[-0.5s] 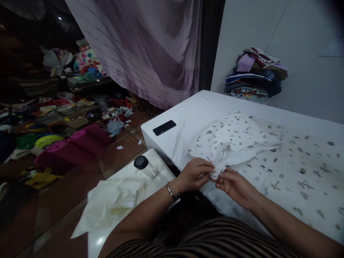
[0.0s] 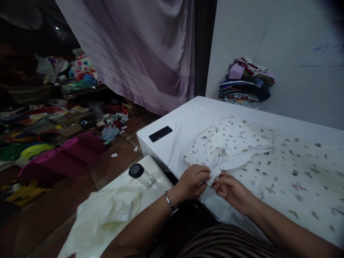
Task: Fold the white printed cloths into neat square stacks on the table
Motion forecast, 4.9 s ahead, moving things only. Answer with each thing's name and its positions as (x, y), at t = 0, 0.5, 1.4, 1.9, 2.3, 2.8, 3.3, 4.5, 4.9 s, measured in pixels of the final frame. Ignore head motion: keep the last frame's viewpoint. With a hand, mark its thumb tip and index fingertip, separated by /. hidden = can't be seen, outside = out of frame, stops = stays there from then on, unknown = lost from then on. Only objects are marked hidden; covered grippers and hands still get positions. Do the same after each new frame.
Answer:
white printed cloth: (252, 159) (265, 152) (260, 146) (261, 150) (255, 157) (259, 156) (258, 159) (263, 163) (261, 164)
left hand: (204, 181)/(212, 179) (199, 180)/(208, 179) (195, 184)/(204, 181) (195, 187)/(202, 185) (195, 184)/(200, 183) (196, 184)/(202, 182) (199, 192)/(206, 190) (216, 182)/(216, 185) (214, 186)/(216, 190)
right hand: (216, 180)/(215, 176) (238, 161)/(239, 165) (249, 161)/(243, 160) (234, 168)/(228, 167) (259, 150)/(253, 146) (277, 136)/(272, 133) (276, 145)/(271, 136) (280, 148)/(271, 148) (281, 148)/(271, 148)

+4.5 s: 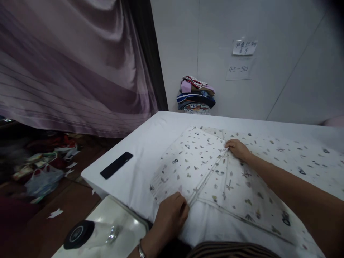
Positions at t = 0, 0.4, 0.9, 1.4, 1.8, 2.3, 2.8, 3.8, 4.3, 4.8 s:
left hand: (184, 206)/(185, 210) (185, 211)/(187, 215) (190, 220)/(187, 214) (183, 220)/(185, 212) (181, 220)/(186, 211) (181, 221)/(188, 209) (186, 216)/(191, 211) (193, 198)/(193, 202) (193, 210)/(195, 205) (182, 215)/(191, 206)
right hand: (230, 147)/(225, 148) (230, 147)/(225, 149) (231, 145)/(226, 147) (226, 145)/(227, 145) (224, 143)/(226, 142) (224, 145)/(228, 141) (224, 149)/(228, 138) (220, 158)/(218, 161) stops

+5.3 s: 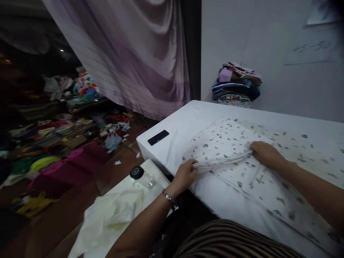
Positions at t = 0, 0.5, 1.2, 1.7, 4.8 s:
white printed cloth: (245, 154) (241, 151) (238, 150) (242, 150) outside
left hand: (195, 171)/(199, 164) (199, 167)/(199, 160) (197, 164)/(204, 163) (201, 167)/(204, 161) (296, 170)/(298, 165)
right hand: (255, 152)/(251, 152) (207, 163)/(204, 160) (203, 164)/(201, 165) (205, 164)/(202, 162) outside

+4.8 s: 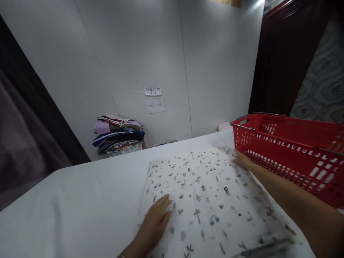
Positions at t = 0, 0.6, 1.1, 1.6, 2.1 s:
white printed cloth: (209, 197) (199, 207) (204, 206) (204, 204) (201, 197)
left hand: (170, 213)/(172, 203) (146, 232)/(146, 219) (147, 236)/(146, 222) (149, 227)/(147, 214) (150, 199)/(147, 194)
right hand: (234, 161)/(234, 151) (265, 194)/(266, 182) (281, 191)/(285, 193) unknown

